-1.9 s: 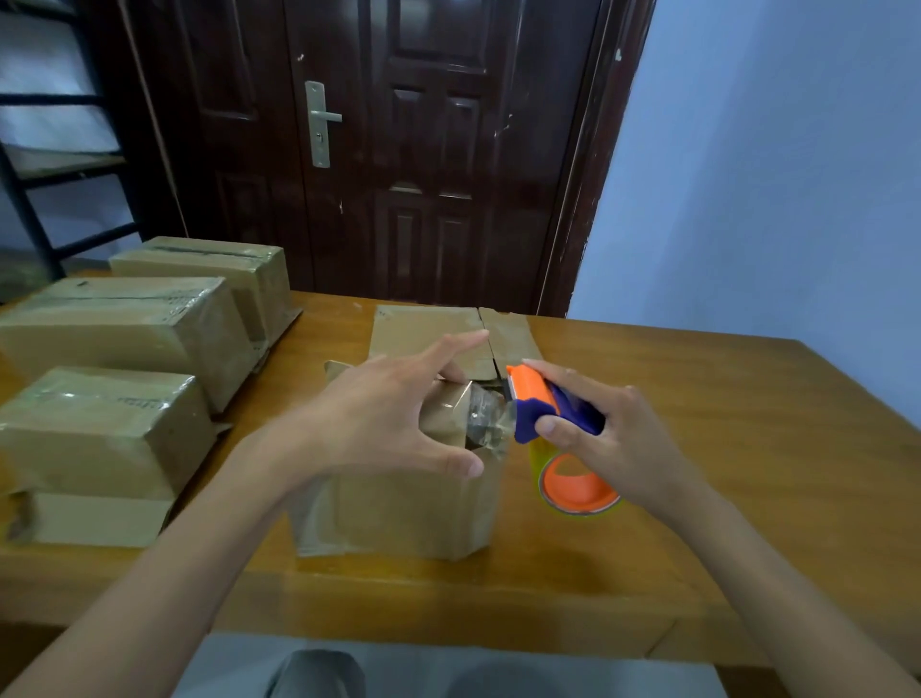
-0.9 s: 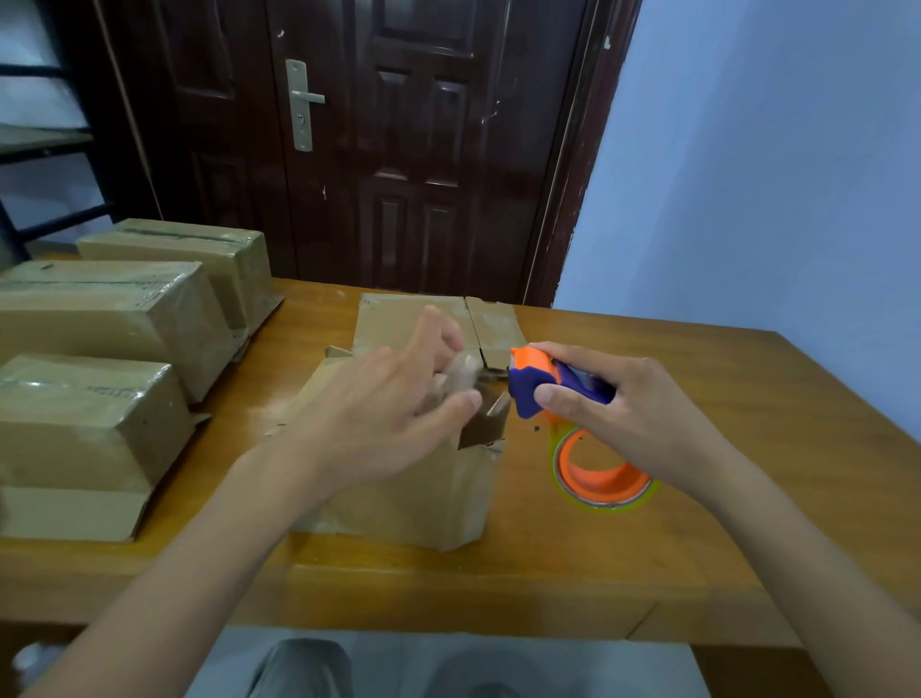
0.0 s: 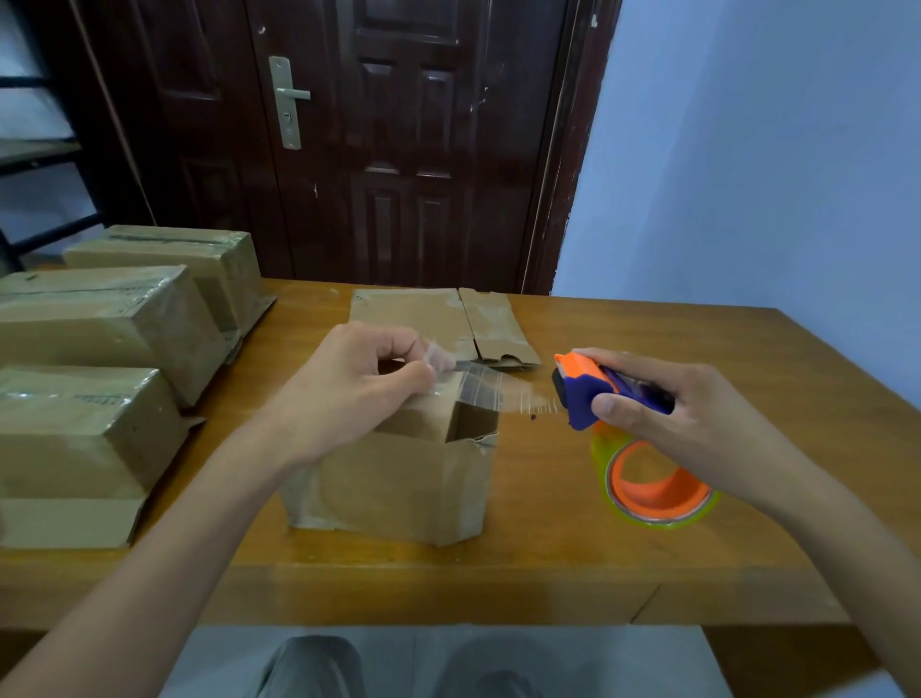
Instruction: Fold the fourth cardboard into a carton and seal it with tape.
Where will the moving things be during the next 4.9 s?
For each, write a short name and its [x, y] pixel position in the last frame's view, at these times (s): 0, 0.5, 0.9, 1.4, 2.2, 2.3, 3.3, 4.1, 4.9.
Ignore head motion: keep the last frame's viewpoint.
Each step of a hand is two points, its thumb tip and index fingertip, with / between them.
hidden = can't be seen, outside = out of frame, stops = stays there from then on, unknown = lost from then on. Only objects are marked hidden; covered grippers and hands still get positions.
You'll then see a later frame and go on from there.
orange and blue tape dispenser: [636, 432] [638, 448] [633, 450] [633, 432] [642, 430] [637, 432] [646, 435] [655, 434] [680, 401]
left hand: [437, 370]/[421, 403] [429, 357]/[436, 409] [434, 361]/[433, 413] [424, 356]/[416, 408] [445, 359]/[437, 403] [436, 369]/[429, 406] [448, 375]/[427, 372] [449, 444]/[455, 394] [504, 434]/[492, 397]
right hand: [590, 398]/[576, 352] [602, 422]/[577, 374] [588, 425]/[573, 375] [608, 408]/[577, 363] [609, 407]/[582, 361] [607, 407]/[579, 364] [620, 414]/[590, 366] [618, 413]/[596, 364] [641, 380]/[615, 330]

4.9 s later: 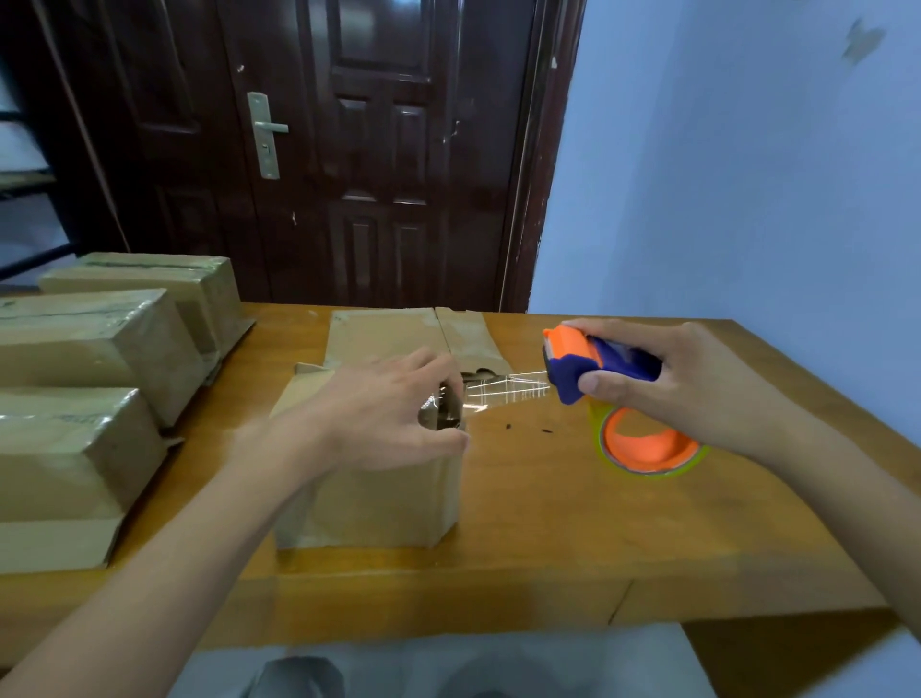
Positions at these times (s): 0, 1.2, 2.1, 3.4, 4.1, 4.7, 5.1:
small brown cardboard carton: [374, 461] [363, 458] [367, 461] [421, 462] [447, 485] stops
orange and blue tape dispenser: [627, 394] [589, 435] [508, 459] [500, 377] [531, 416] [611, 442] [614, 465]
left hand: [473, 435]/[462, 402] [459, 417]/[450, 401] [460, 478]/[459, 423] [366, 430]/[384, 391] [409, 481]/[408, 431] [404, 469]/[411, 427] unknown
right hand: [591, 376]/[570, 335] [553, 437]/[545, 374] [470, 470]/[463, 397] [457, 395]/[427, 336] [498, 434]/[469, 368] [588, 455]/[559, 388] [590, 478]/[565, 407]

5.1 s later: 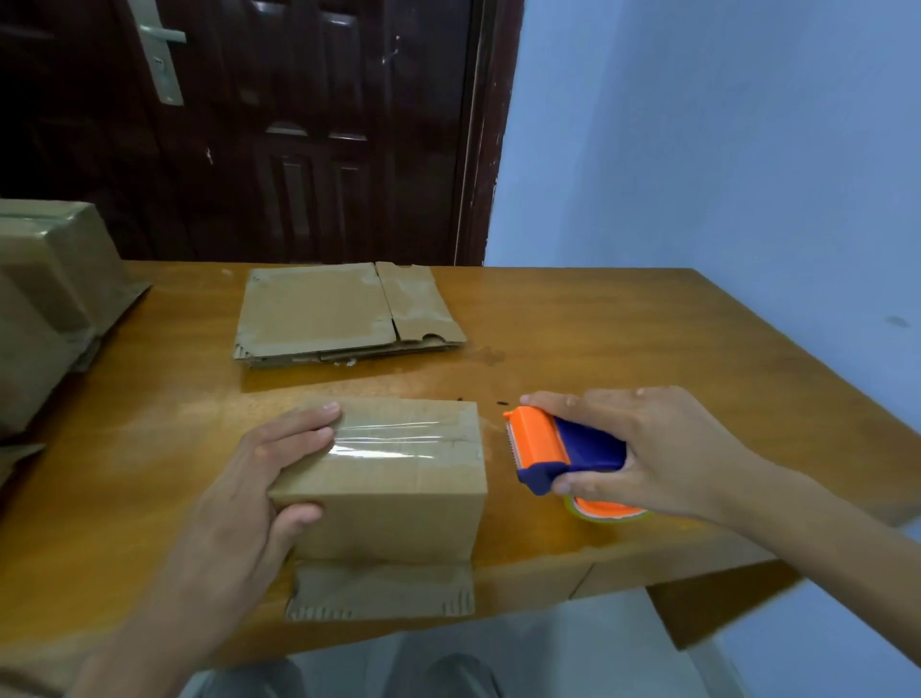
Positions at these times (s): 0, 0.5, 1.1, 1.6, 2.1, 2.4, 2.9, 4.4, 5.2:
small brown cardboard carton: [381, 495] [383, 492] [385, 489] [398, 481] [380, 479] [384, 486] [372, 491] [368, 484] [309, 489]
orange and blue tape dispenser: [581, 458] [577, 473] [543, 472] [542, 424] stops
right hand: [553, 477]/[524, 388] [539, 483]/[515, 393] [494, 507]/[480, 415] [510, 434]/[520, 376] [453, 427]/[464, 382] [459, 424]/[463, 396] [354, 395]/[462, 399] [422, 405]/[441, 384] [375, 338]/[343, 343]

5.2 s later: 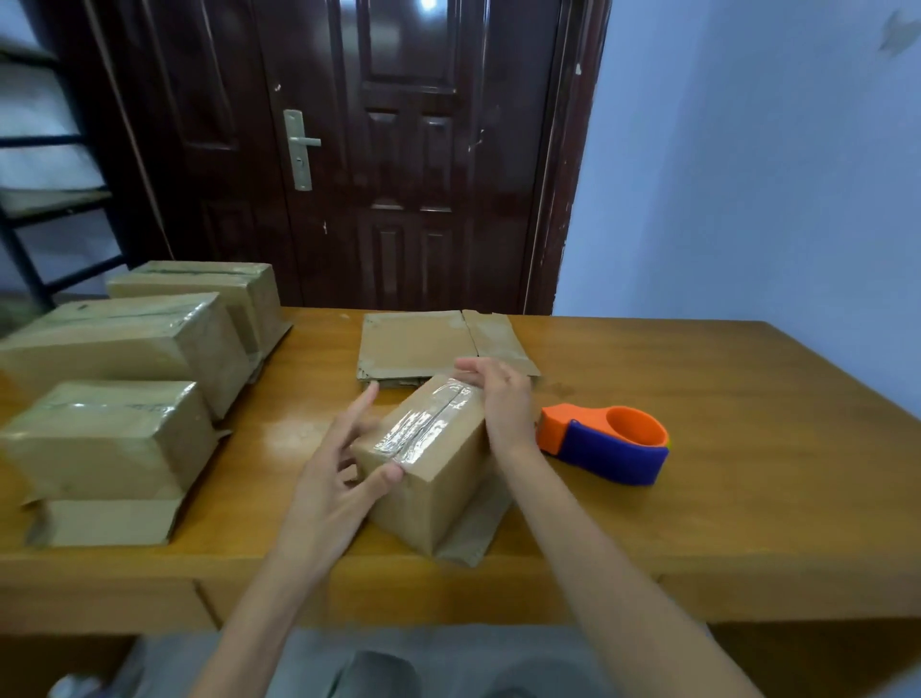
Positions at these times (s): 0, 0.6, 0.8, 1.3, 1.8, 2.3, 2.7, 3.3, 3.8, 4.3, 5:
small brown cardboard carton: [429, 463] [469, 434] [462, 431] [457, 425] stops
orange and blue tape dispenser: [609, 442] [600, 435] [621, 412] [615, 400] [606, 436] [586, 466] [588, 471] [579, 459] [586, 460] [604, 452] [580, 464]
left hand: [416, 455]/[389, 398] [490, 441]/[456, 412] [482, 434]/[451, 399] [557, 450]/[557, 382] [526, 435]/[554, 406] [538, 436]/[535, 448] [526, 474]/[535, 454] [515, 447]/[501, 452] [525, 459]/[530, 445] [526, 449]/[539, 438] [522, 464]/[522, 448]
right hand: [475, 359]/[451, 362] [590, 453]/[597, 409] [621, 453]/[621, 394] [620, 447]/[631, 377] [614, 466]/[623, 417] [590, 488]/[589, 451] [591, 486]/[592, 456] [583, 485]/[593, 440] [592, 491]/[591, 440] [614, 493]/[624, 432] [590, 506]/[598, 443]

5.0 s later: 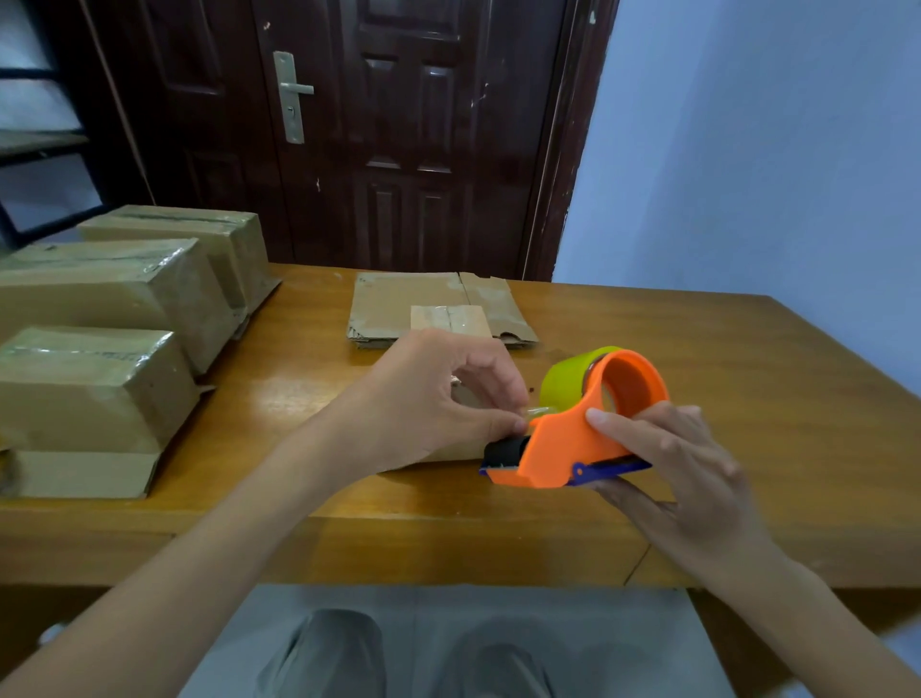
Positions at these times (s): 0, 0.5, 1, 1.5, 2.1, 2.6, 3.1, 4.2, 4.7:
orange and blue tape dispenser: [581, 425] [580, 431] [588, 404] [608, 364] [604, 358] [596, 364] [621, 360] [561, 401] [569, 397]
left hand: [519, 425]/[519, 408] [515, 417]/[520, 414] [485, 379]/[483, 388] [445, 342]/[435, 357] [428, 349]/[421, 364] [421, 358]/[415, 376] [407, 362]/[401, 378] [391, 350]/[402, 375] [400, 362]/[432, 330]
right hand: [588, 470]/[600, 405] [581, 480]/[590, 409] [607, 429]/[577, 363] [593, 355]/[582, 341] [583, 361]/[582, 342] [567, 358]/[570, 346] [584, 342]/[594, 346] [533, 385]/[543, 388] [523, 376]/[547, 379]

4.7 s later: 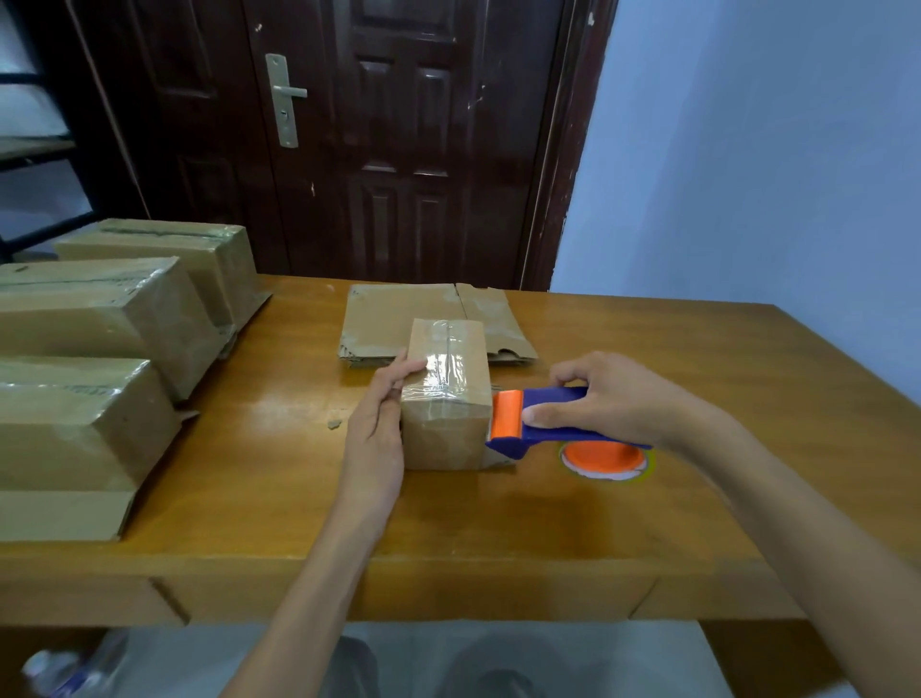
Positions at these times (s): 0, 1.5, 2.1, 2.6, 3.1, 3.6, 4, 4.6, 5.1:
small brown cardboard carton: [446, 397] [472, 402] [470, 402] [478, 406] [475, 403] [473, 404] [474, 404] [376, 418] [306, 390]
orange and blue tape dispenser: [570, 429] [610, 418] stops
left hand: [390, 389]/[424, 356] [432, 404]/[452, 363] [433, 363]/[456, 369] [451, 411]/[451, 363] [446, 401]/[448, 369] [471, 407]/[445, 376] [456, 401]/[447, 372] [355, 415]/[349, 372] [400, 430]/[404, 442]
right hand: [521, 405]/[547, 406] [511, 370]/[478, 351] [529, 380]/[484, 357] [533, 384]/[487, 363] [514, 399]/[489, 368] [498, 395]/[484, 371] [508, 391]/[486, 370] [389, 413]/[368, 373] [420, 354]/[404, 353]

